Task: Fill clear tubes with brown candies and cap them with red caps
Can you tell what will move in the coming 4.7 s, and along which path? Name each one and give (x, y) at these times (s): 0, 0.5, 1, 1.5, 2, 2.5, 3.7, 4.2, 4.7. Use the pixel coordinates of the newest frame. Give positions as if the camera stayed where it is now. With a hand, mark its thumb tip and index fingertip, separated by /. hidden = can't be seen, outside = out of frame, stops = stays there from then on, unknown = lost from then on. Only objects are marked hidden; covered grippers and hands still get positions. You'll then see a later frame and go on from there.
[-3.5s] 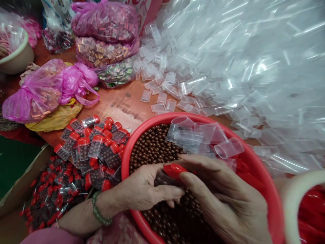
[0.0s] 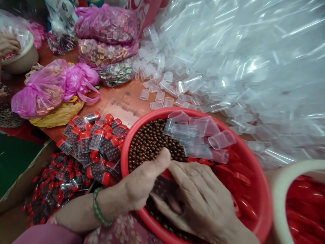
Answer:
clear plastic tube: hidden hidden hidden (176, 123) (167, 126) (160, 146) (173, 169) (176, 165) (168, 163)
left hand: (173, 154)/(188, 188) (174, 167)/(172, 185) (166, 160)/(177, 161) (111, 153)/(111, 137) (149, 148)/(151, 139) (143, 148)/(151, 140) (169, 172)/(180, 166) (170, 168)/(180, 165) (179, 171)/(179, 165)
right hand: (158, 185)/(162, 162) (158, 188)/(160, 175) (165, 197)/(146, 185) (178, 142)/(173, 135) (158, 129)/(165, 125) (160, 139)/(156, 136) (166, 161)/(163, 168) (217, 189)/(225, 198) (240, 195)/(225, 181)

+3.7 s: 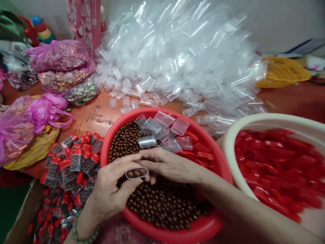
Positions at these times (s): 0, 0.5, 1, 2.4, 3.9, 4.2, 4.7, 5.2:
clear plastic tube: (137, 174) (140, 169) (135, 168) (129, 166) (126, 167) (122, 169) hidden hidden
red cap: hidden hidden (184, 166) (162, 153) (129, 156) (126, 159) hidden hidden
left hand: (139, 176)/(146, 168) (141, 172)/(147, 166) (148, 172)/(148, 166) (143, 185)/(143, 154) (144, 173)/(148, 162) (135, 170)/(147, 167) (120, 170)/(138, 158) (76, 165)/(70, 155)
right hand: (133, 167)/(138, 173) (189, 173)/(198, 178) (193, 175)/(185, 166) (162, 154)/(163, 147) (129, 172)/(123, 152) (128, 173)/(120, 153) (134, 189)/(114, 188) (148, 149)/(138, 143)

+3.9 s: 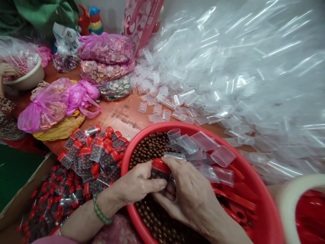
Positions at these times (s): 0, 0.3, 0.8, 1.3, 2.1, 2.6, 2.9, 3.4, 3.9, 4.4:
clear plastic tube: (175, 157) (175, 157) (175, 157) (171, 157) (151, 168) (161, 187) (156, 183) (167, 190) (166, 182) (156, 178)
red cap: hidden hidden hidden hidden hidden hidden hidden (222, 196) (210, 197) (196, 199)
left hand: (182, 192)/(182, 180) (175, 184)/(181, 184) (151, 177)/(170, 171) (99, 154)/(95, 142) (141, 165)/(152, 155) (154, 190)/(162, 178) (158, 185)/(169, 181) (163, 192)/(179, 189) (179, 193)/(180, 186) (176, 188)/(167, 178)
right hand: (154, 181)/(157, 159) (154, 182)/(156, 160) (158, 202)/(138, 193) (176, 164)/(164, 154) (146, 171)/(153, 175) (150, 172)/(153, 178) (171, 166)/(167, 170) (226, 204)/(215, 199) unknown

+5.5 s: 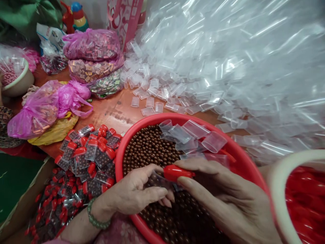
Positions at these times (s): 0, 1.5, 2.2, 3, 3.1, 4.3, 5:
clear plastic tube: (158, 181) (155, 173) (152, 173) (177, 156) (152, 170) (142, 179) hidden
red cap: (177, 174) (158, 160) (153, 160) (186, 141) (155, 158) (143, 167) hidden
left hand: (175, 192)/(174, 187) (164, 178)/(169, 178) (156, 173)/(169, 170) (137, 146)/(162, 158) (136, 145)/(160, 154) (140, 154)/(148, 163) (144, 170)/(145, 158)
right hand: (178, 174)/(176, 166) (160, 163)/(159, 162) (145, 177)/(149, 153) (155, 166)/(166, 137) (154, 166)/(163, 140) (145, 178)/(138, 153) (174, 176)/(171, 174)

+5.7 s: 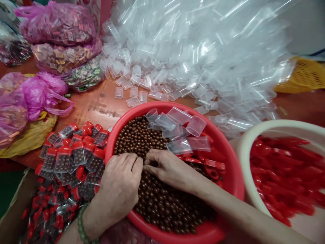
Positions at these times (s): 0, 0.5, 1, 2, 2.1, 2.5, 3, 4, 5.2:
clear plastic tube: (149, 164) (150, 180) (148, 176) (154, 183) (152, 180) (148, 178) (154, 182) (155, 187) (151, 168)
red cap: hidden hidden (182, 157) (191, 177) (186, 176) (165, 179) (180, 171) (168, 173) (177, 157)
left hand: (134, 174)/(142, 160) (141, 176)/(154, 172) (155, 177)/(158, 176) (191, 209)/(164, 176) (187, 202)/(161, 174) (184, 195)/(161, 179) (172, 203)/(170, 183) (164, 200)/(172, 188) (162, 179)/(171, 167)
right hand: (145, 168)/(149, 172) (142, 166)/(148, 171) (194, 160)/(187, 159) (208, 166)/(201, 159) (197, 168)/(195, 163) (172, 186)/(160, 172) (179, 175)/(176, 162) (169, 171)/(159, 169) (179, 156)/(172, 146)

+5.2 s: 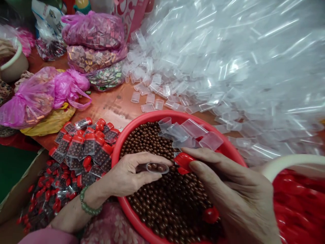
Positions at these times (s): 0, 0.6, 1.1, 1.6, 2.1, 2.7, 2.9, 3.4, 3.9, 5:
clear plastic tube: (156, 168) (152, 168) (153, 166) (152, 167) (153, 167) (149, 165) (148, 167) (145, 172) hidden hidden
red cap: (185, 161) (159, 163) (156, 159) (157, 160) (158, 161) (153, 157) (153, 160) (146, 160) (110, 171) hidden
left hand: (166, 179)/(177, 171) (168, 179)/(175, 177) (163, 174)/(158, 181) (160, 175)/(156, 177) (160, 175)/(156, 176) (165, 169)/(158, 173) (165, 174)/(157, 177) (146, 149)/(151, 160) (109, 166)/(122, 174) (179, 131)/(183, 128)
right hand: (187, 161)/(182, 150) (165, 169)/(154, 159) (159, 163)/(152, 156) (157, 161)/(152, 155) (159, 164)/(154, 157) (143, 171)/(149, 146) (144, 172)/(147, 148) (141, 171)/(143, 149) (126, 192)/(109, 174) (192, 152)/(188, 151)

